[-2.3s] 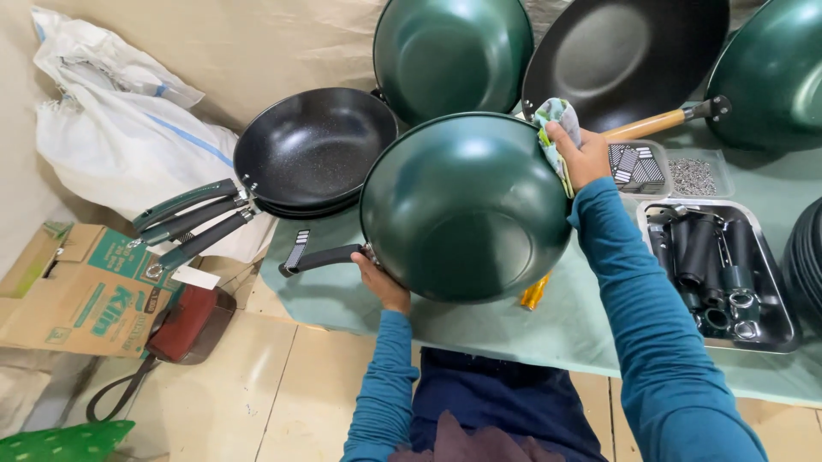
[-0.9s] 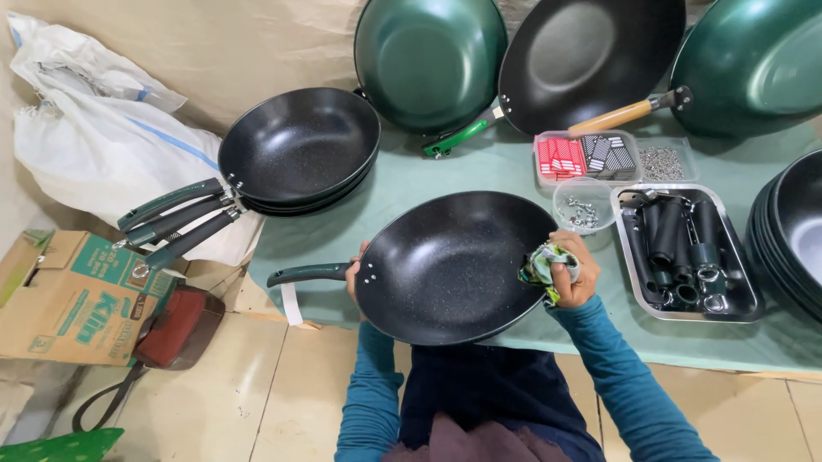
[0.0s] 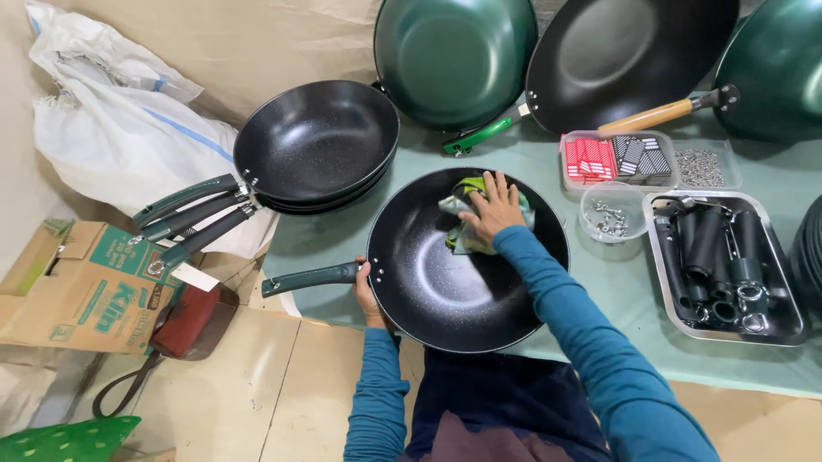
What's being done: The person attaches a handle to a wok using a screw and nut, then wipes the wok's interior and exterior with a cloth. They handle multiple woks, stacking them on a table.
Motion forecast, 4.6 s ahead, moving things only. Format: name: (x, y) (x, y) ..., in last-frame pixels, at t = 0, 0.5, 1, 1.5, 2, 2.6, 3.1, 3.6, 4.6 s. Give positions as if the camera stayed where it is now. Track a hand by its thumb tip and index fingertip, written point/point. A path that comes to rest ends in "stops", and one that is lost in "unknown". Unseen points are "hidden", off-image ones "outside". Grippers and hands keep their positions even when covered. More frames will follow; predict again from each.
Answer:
green wok with dark green handle: (467, 261) (471, 260) (464, 265) (477, 261) (463, 258) (462, 258) (467, 267) (410, 198) (306, 132)
green patterned cloth: (478, 216) (445, 311) (538, 232) (592, 268) (613, 299) (631, 302) stops
left hand: (368, 261)/(366, 257) (370, 263)/(368, 258) (362, 270)/(360, 265) (335, 282)/(331, 269) (323, 276)/(320, 276) (321, 275)/(317, 273) (320, 293)/(318, 290) (223, 273)/(219, 261) (159, 175)/(170, 186)
right hand: (460, 210)/(474, 195) (434, 326)/(436, 308) (546, 237)/(552, 217) (594, 270)/(608, 254) (599, 310)/(617, 289) (569, 268)/(588, 250) (554, 282)/(565, 263) (519, 203)/(523, 174) (383, 115)/(382, 107)

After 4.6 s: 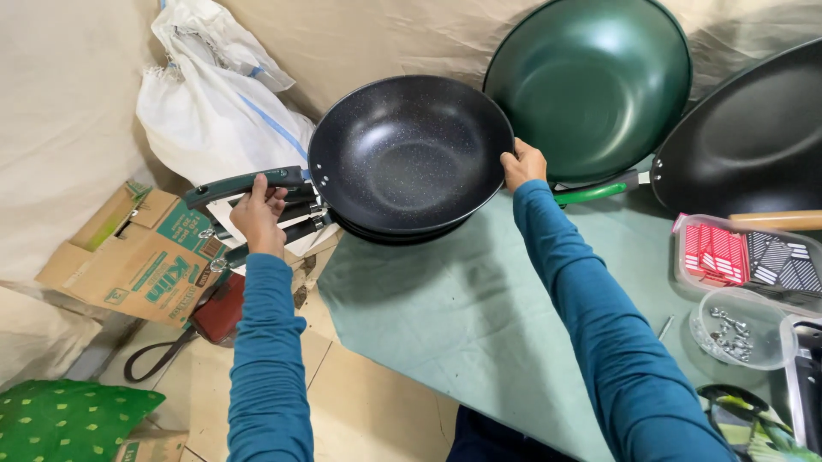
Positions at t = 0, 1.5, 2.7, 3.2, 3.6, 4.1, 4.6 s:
left hand: (258, 174)/(265, 186) (256, 172)/(266, 182) (504, 203)/(507, 187) outside outside outside outside
right hand: (502, 155)/(501, 145) (490, 168)/(501, 154) (646, 251)/(641, 235) outside outside outside outside

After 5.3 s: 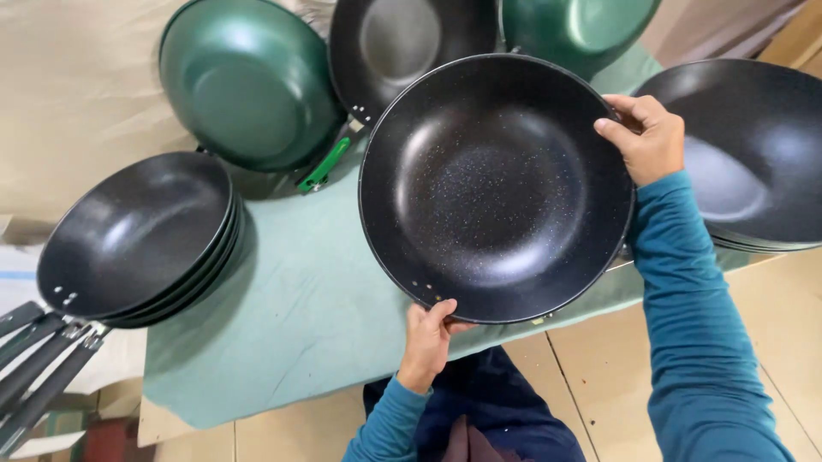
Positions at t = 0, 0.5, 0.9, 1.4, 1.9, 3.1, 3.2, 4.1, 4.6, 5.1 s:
green wok without handle: (496, 189) (368, 236) (360, 252) (354, 260) (348, 263) (364, 258) (365, 260) (386, 252) (408, 248) (404, 234)
left hand: (449, 304)/(455, 290) (380, 341)/(385, 335) (380, 342)/(380, 331) (371, 340)/(373, 329) (370, 339)/(379, 333) (410, 361)/(409, 344) (397, 366)/(404, 352) (406, 343)/(407, 330) (413, 366)/(414, 353) (386, 364)/(384, 355)
right hand: (604, 126)/(607, 100) (454, 221)/(451, 196) (433, 235)/(435, 200) (445, 235)/(438, 225) (439, 281)/(436, 263) (455, 268)/(451, 254) (451, 273)/(450, 254) (471, 263)/(448, 260) (470, 262)/(444, 258) (458, 271)/(431, 273)

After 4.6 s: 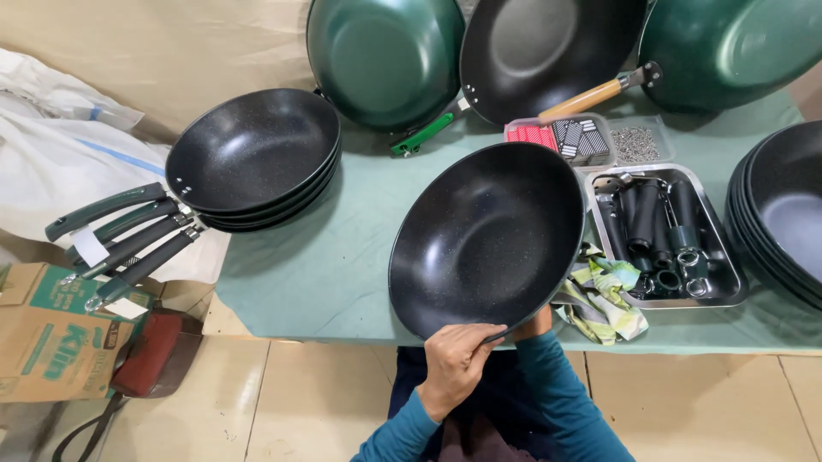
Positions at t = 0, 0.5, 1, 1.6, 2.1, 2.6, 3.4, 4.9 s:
green wok without handle: (488, 241) (490, 227) (422, 222) (417, 252) (437, 247) (431, 229) (435, 229) (439, 229)
yellow-handled screwdriver: (538, 275) (538, 275) (538, 275) (538, 275) (538, 256) (525, 286) (498, 300) (530, 316)
left hand: (499, 340)/(504, 328) (470, 331)/(469, 322) (395, 322)/(401, 304) (374, 319)/(391, 298) (400, 314)/(410, 301) (390, 288)/(396, 284) (399, 294)/(413, 287) (506, 310)/(509, 299)
right hand: (555, 270)/(526, 259) (547, 272)/(513, 268) (486, 282)/(490, 247) (482, 281)/(489, 248) (525, 272)/(528, 252) (527, 308)/(526, 279) (506, 309)/(494, 295) (560, 311)/(551, 299)

